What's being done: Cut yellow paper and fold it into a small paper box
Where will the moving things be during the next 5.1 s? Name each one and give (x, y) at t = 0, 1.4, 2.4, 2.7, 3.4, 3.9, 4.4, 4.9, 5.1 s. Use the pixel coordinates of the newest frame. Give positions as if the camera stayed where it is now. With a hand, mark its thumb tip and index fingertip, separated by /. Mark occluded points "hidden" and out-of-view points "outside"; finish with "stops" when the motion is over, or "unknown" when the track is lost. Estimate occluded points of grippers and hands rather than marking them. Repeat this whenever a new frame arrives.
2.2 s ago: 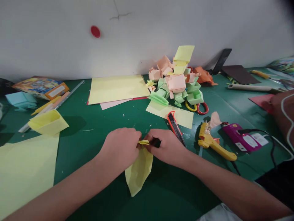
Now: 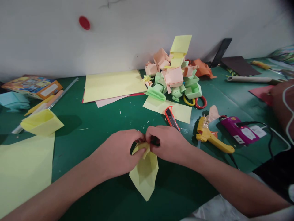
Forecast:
partly folded yellow paper box: (145, 170) (152, 169) (157, 164) (149, 167) (146, 167) (149, 167) (146, 166) stops
left hand: (145, 144)/(143, 147) (143, 145)/(143, 148) (146, 144)/(144, 140) (137, 141)/(138, 146) (135, 143)/(140, 145) (137, 143)/(142, 144) (137, 141)/(141, 142) (138, 140)/(138, 142) (138, 139)/(136, 142)
right hand: (154, 144)/(150, 143) (153, 143)/(150, 144) (155, 140)/(155, 144) (152, 142)/(149, 143) (155, 141)/(149, 142) (155, 141)/(148, 145) (153, 142)/(146, 140) (152, 140)/(146, 139) (150, 142)/(145, 136)

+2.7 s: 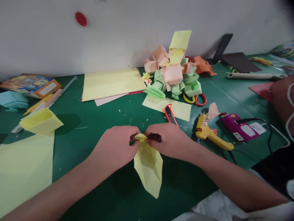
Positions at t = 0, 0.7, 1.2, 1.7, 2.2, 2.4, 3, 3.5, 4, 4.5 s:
partly folded yellow paper box: (148, 164) (145, 165) (148, 165) (145, 163) (144, 162) (145, 162) (146, 150) (147, 158) (144, 162) (143, 164)
left hand: (136, 139)/(137, 144) (134, 141)/(139, 142) (136, 141)/(141, 141) (136, 139)/(140, 139) (137, 138)/(137, 140) (137, 137)/(135, 140) (136, 132)/(130, 136) (138, 136)/(134, 140) (138, 137)/(137, 143) (134, 140)/(139, 145)
right hand: (151, 139)/(148, 141) (154, 139)/(148, 140) (154, 139)/(147, 142) (152, 140)/(145, 138) (151, 138)/(145, 137) (149, 140)/(144, 133) (154, 134)/(150, 135) (149, 137)/(145, 129) (149, 140)/(147, 139) (154, 141)/(150, 140)

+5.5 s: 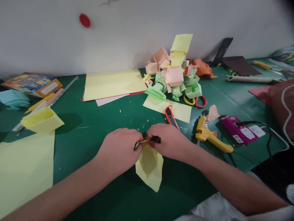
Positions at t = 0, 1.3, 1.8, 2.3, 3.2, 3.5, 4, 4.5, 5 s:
partly folded yellow paper box: (149, 165) (145, 161) (144, 162) (145, 168) (154, 160) (152, 161) (150, 162) (145, 168) (147, 168)
left hand: (140, 142)/(139, 147) (135, 131)/(141, 132) (131, 134)/(140, 129) (131, 136)/(139, 141) (138, 131)/(138, 135) (136, 134)/(136, 140) (136, 133)/(136, 136) (134, 135)/(136, 141) (137, 133)/(140, 137)
right hand: (151, 141)/(149, 143) (141, 132)/(135, 133) (140, 132)/(133, 141) (141, 133)/(133, 141) (143, 124)/(136, 140) (143, 126)/(136, 142) (141, 128)/(134, 141) (139, 133)/(131, 142) (140, 131)/(135, 141)

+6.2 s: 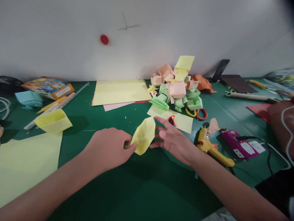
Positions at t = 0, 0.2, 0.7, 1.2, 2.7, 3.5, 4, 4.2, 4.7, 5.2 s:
partly folded yellow paper box: (144, 136) (145, 135) (143, 143) (144, 148) (143, 154) (145, 149) (147, 150) (147, 151) (146, 153) (147, 154)
left hand: (135, 145)/(120, 153) (145, 150)/(127, 158) (136, 128)/(126, 145) (137, 136)/(128, 143) (137, 149)/(137, 142) (143, 143)/(140, 138) (146, 144)/(145, 139) (148, 146)/(146, 141) (143, 145)/(146, 141) (143, 146)/(146, 142)
right hand: (159, 131)/(154, 116) (153, 138)/(156, 115) (152, 141)/(150, 122) (148, 142)/(148, 140) (146, 151)/(144, 153) (149, 143)/(146, 143) (149, 144)/(148, 143) (148, 145)/(151, 138) (149, 148)/(150, 148) (151, 145)/(155, 154)

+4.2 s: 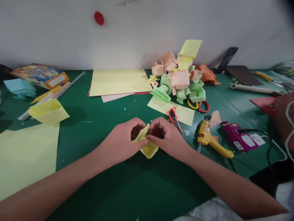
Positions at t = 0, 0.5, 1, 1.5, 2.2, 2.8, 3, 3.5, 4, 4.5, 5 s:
left hand: (147, 137)/(146, 133) (143, 136)/(145, 133) (142, 138)/(145, 133) (145, 137)/(143, 132) (142, 137)/(140, 140) (139, 131)/(130, 140) (140, 129)/(129, 139) (146, 135)/(138, 140) (144, 142)/(143, 142) (139, 138)/(137, 141) (142, 139)/(141, 140)
right hand: (147, 137)/(150, 130) (148, 139)/(149, 140) (150, 137)/(154, 145) (150, 137)/(160, 145) (153, 133)/(162, 137) (153, 134)/(162, 138) (152, 135)/(161, 139) (153, 134)/(162, 138) (152, 136)/(161, 140) (151, 139)/(154, 142) (150, 142)/(149, 142)

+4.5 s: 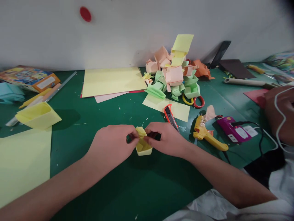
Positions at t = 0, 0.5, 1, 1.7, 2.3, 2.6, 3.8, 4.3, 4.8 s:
left hand: (134, 138)/(133, 141) (137, 138)/(136, 139) (134, 140)/(130, 144) (131, 142)/(133, 143) (133, 142)/(133, 145) (134, 141)/(129, 148) (141, 141)/(141, 141) (135, 141)/(136, 145) (135, 142)/(132, 149)
right hand: (146, 138)/(149, 140) (145, 141)/(145, 141) (147, 143)/(143, 141) (148, 141)/(148, 143) (148, 142)/(152, 144) (150, 142)/(147, 141) (150, 143)/(144, 146) (150, 142)/(145, 141) (149, 142)/(146, 143)

